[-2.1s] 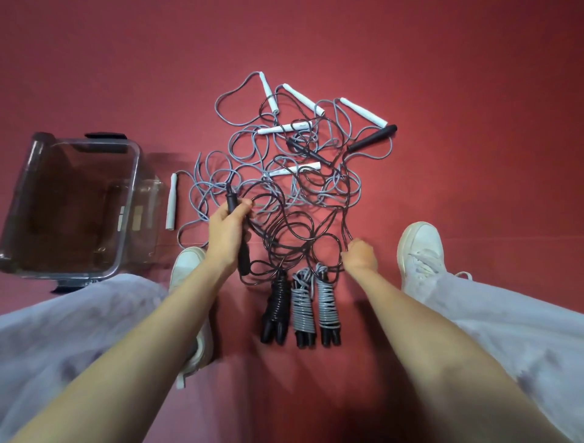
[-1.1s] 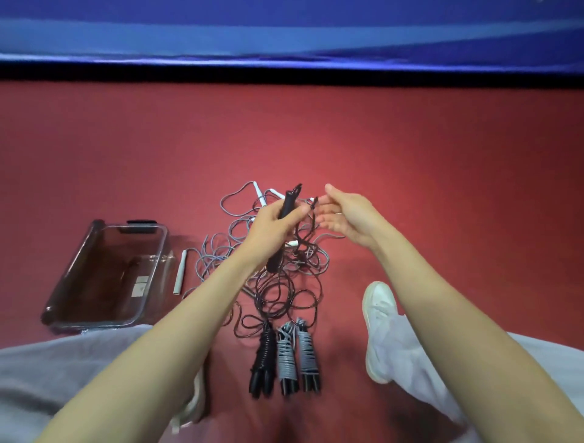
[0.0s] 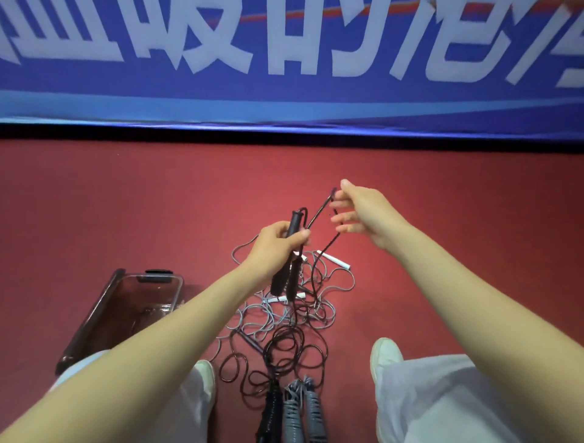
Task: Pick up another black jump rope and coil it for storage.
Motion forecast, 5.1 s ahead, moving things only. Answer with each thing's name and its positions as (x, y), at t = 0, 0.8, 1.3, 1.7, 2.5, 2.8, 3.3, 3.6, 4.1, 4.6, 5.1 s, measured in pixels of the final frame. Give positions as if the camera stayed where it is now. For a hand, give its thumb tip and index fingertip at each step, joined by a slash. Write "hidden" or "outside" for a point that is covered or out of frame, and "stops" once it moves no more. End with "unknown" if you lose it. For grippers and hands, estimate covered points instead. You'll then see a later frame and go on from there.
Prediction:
black jump rope: (287, 254) (278, 221) (321, 219) (324, 225) (325, 230) (322, 226) (343, 187) (362, 180) (304, 205) (296, 212) (304, 215)
left hand: (309, 232)/(307, 234) (280, 191)/(288, 191) (304, 198)/(303, 191) (280, 169)/(279, 165) (297, 189)/(296, 203) (284, 182)/(288, 195) (297, 179)/(303, 197) (320, 206)/(318, 220) (285, 188)/(281, 186) (266, 174)/(255, 168) (283, 178)/(275, 175)
right hand: (340, 186)/(331, 199) (324, 188)/(317, 193) (315, 200)/(307, 194) (314, 216)/(303, 203) (299, 238)/(310, 230) (311, 237)/(307, 228) (324, 194)/(333, 202) (345, 160)/(337, 173) (287, 223)/(294, 215) (283, 232)/(289, 226) (286, 231)/(285, 228)

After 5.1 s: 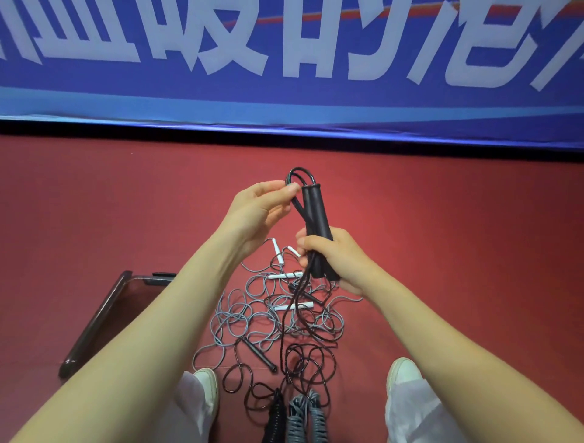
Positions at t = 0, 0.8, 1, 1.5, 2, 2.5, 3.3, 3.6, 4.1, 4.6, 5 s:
black jump rope: (318, 228) (312, 223) (306, 220) (304, 219) (304, 215) (340, 183) (332, 261) (334, 228) (338, 200) (336, 200) (340, 192)
left hand: (296, 188)/(288, 184) (311, 196)/(316, 196) (306, 193)/(310, 194) (306, 188)/(308, 188) (303, 182)/(307, 185) (309, 238)/(295, 252) (311, 265)/(318, 260) (324, 227)/(328, 254) (337, 223)/(340, 239) (326, 218)/(339, 222) (329, 216)/(342, 200)
right hand: (298, 244)/(297, 241) (290, 245)/(293, 245) (290, 244)/(299, 247) (291, 248)/(296, 242) (289, 236)/(290, 249) (322, 204)/(319, 219) (338, 268)/(348, 252) (347, 242)/(361, 208) (342, 223)/(359, 198) (325, 232)/(326, 221) (344, 185)/(328, 222)

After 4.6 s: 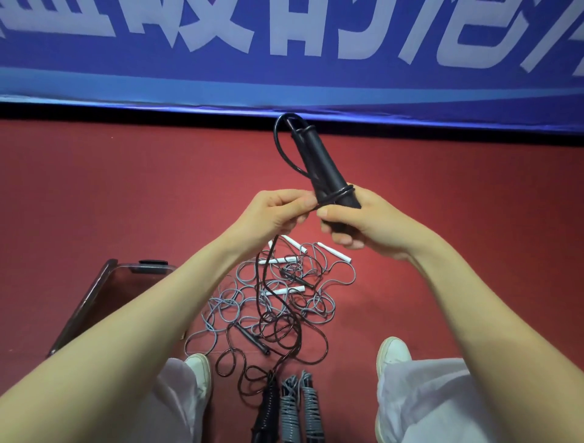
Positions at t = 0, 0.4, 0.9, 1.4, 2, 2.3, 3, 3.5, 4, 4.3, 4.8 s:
black jump rope: (327, 179) (331, 171) (319, 182) (322, 185) (300, 276) (327, 211) (327, 196) (316, 197) (339, 183) (329, 201) (323, 226)
left hand: (316, 198)/(329, 202) (319, 196)/(333, 180) (298, 215)/(284, 202) (308, 225)/(302, 254) (309, 263)/(301, 258) (319, 212)/(326, 232) (316, 202)/(316, 194) (326, 234)/(318, 224) (300, 204)/(300, 232) (291, 232)/(288, 230) (315, 231)/(306, 236)
right hand: (316, 213)/(316, 202) (335, 163)/(318, 202) (329, 175)/(311, 211) (335, 164)/(312, 209) (303, 297)/(318, 285) (317, 220)/(345, 212) (323, 208)/(342, 193) (301, 213)/(316, 217) (351, 168)/(328, 203) (337, 182)/(303, 221) (313, 233)/(335, 214)

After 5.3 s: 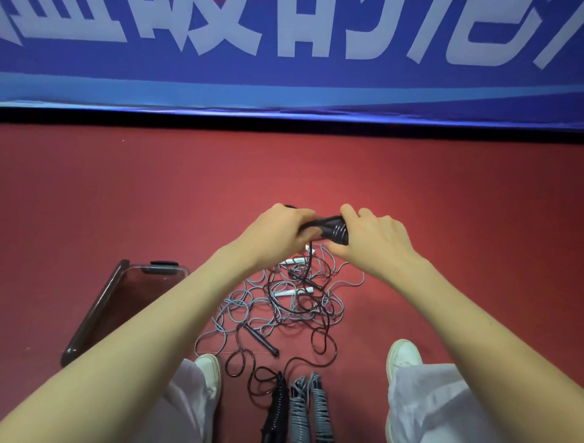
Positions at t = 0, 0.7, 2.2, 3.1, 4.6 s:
black jump rope: (332, 228) (354, 186) (358, 196) (345, 208) (351, 202)
left hand: (316, 226)/(311, 230) (327, 198)/(341, 216) (321, 207)/(331, 218) (334, 209)/(337, 232) (314, 226)/(322, 231)
right hand: (323, 237)/(344, 212) (339, 199)/(368, 174) (359, 176)/(339, 206) (337, 216)/(347, 190) (357, 178)/(326, 208)

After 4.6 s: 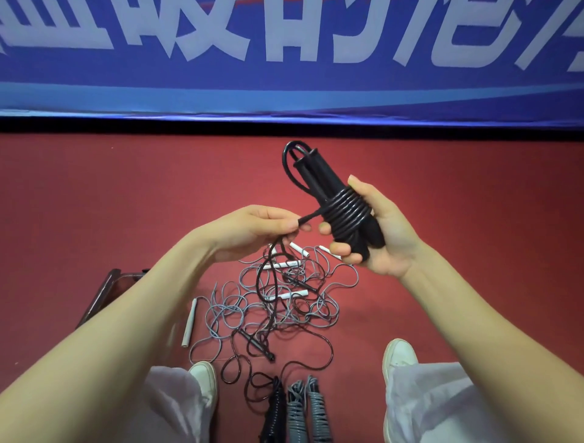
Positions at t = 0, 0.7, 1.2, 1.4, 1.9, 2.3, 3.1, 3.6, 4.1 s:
black jump rope: (339, 205) (331, 225) (341, 197) (338, 199) (337, 220) (342, 234) (336, 279) (348, 200) (337, 199)
left hand: (304, 230)/(312, 235) (319, 222)/(313, 228) (316, 210)/(315, 217) (315, 215)/(316, 220) (324, 219)/(323, 227) (325, 223)/(321, 222) (307, 256)/(309, 257) (326, 216)/(335, 231) (313, 210)/(317, 209)
right hand: (344, 181)/(315, 211) (322, 229)/(338, 211) (327, 206)/(344, 183) (326, 205)/(332, 198) (333, 200)/(334, 222) (327, 210)/(318, 229) (311, 264)/(322, 298) (334, 208)/(345, 179) (317, 206)/(324, 188)

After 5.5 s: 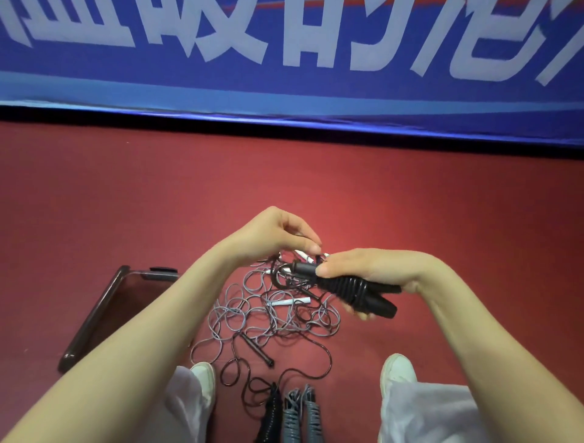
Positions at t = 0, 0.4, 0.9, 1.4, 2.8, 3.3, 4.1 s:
black jump rope: (343, 286) (349, 218) (353, 203) (353, 217) (363, 220) (351, 276) (367, 207)
left hand: (315, 253)/(318, 248) (334, 223)/(333, 215) (328, 192)/(330, 205) (328, 201)/(334, 202) (308, 223)/(310, 240) (307, 248)/(304, 253) (338, 219)/(336, 222)
right hand: (312, 276)/(325, 286) (333, 222)/(350, 189) (337, 207)/(358, 167) (346, 195)/(344, 197) (363, 180)/(343, 218) (317, 258)/(330, 277) (349, 204)/(357, 177)

